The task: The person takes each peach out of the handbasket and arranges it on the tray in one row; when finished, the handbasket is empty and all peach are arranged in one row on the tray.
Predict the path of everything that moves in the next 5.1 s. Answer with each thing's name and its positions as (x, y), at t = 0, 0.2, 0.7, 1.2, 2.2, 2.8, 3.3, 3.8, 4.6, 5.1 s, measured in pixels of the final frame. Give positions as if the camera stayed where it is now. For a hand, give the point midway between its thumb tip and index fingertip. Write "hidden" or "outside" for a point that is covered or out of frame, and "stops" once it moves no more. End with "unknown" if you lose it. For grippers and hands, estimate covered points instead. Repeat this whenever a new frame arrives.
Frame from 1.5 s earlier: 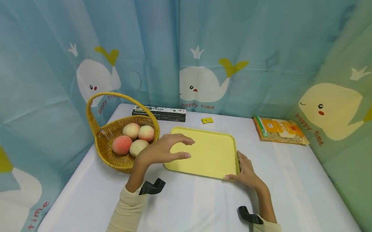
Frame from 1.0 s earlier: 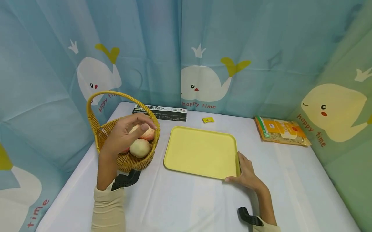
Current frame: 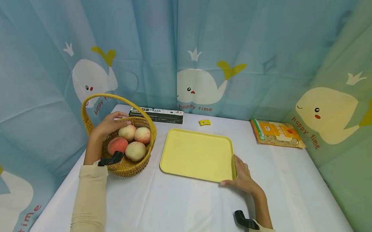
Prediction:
pink and cream peach: (127, 133) (127, 133) (127, 133) (127, 133) (129, 131) (128, 132) (128, 132) (128, 126) (130, 133) (137, 144)
left hand: (136, 119) (137, 121) (137, 127) (137, 128) (138, 130) (138, 131) (137, 132) (137, 127) (140, 133) (147, 145)

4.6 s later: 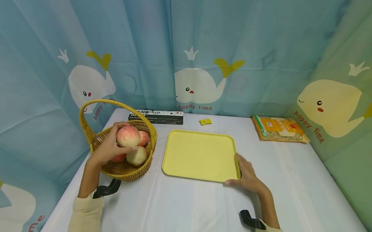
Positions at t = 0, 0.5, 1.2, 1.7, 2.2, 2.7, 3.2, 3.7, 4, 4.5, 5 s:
pink and cream peach: (128, 137) (136, 148) (152, 160) (175, 165) (190, 159) (199, 151) (210, 148) (221, 148) (224, 147) stops
left hand: (140, 136) (147, 149) (165, 158) (185, 164) (200, 157) (210, 151) (220, 149) (230, 148) (233, 147) stops

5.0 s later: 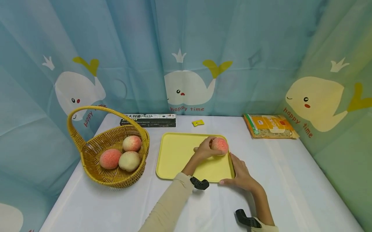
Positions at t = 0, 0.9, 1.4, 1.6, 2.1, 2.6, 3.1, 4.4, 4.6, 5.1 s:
left hand: (227, 145) (228, 144) (227, 144) (225, 144) (219, 144) (214, 151) (210, 162) (138, 145) (137, 139) (138, 135)

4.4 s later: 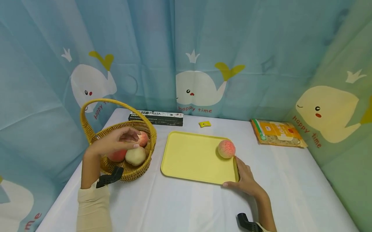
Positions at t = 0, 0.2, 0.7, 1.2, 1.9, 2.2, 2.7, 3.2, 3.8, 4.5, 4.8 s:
pink and cream peach: (141, 139) (141, 139) (141, 139) (140, 139) (140, 140) (140, 139) (138, 136) (135, 131) (134, 132) (137, 143) (144, 150)
left hand: (146, 141) (145, 135) (146, 132) (148, 136) (150, 139) (150, 139) (147, 135) (146, 130) (144, 131) (149, 144) (156, 152)

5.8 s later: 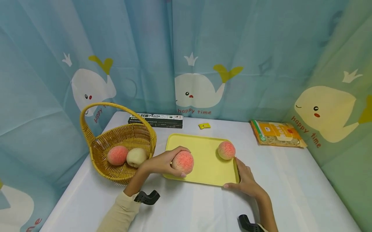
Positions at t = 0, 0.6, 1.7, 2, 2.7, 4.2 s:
pink and cream peach: (183, 162) (193, 156) (204, 148) (207, 148) stops
left hand: (195, 164) (203, 157) (214, 148) (216, 147) (218, 147) (218, 144)

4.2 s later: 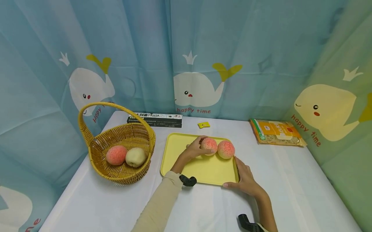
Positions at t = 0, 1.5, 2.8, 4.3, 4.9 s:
left hand: (218, 143) (208, 147) (154, 157) (149, 154) (149, 156)

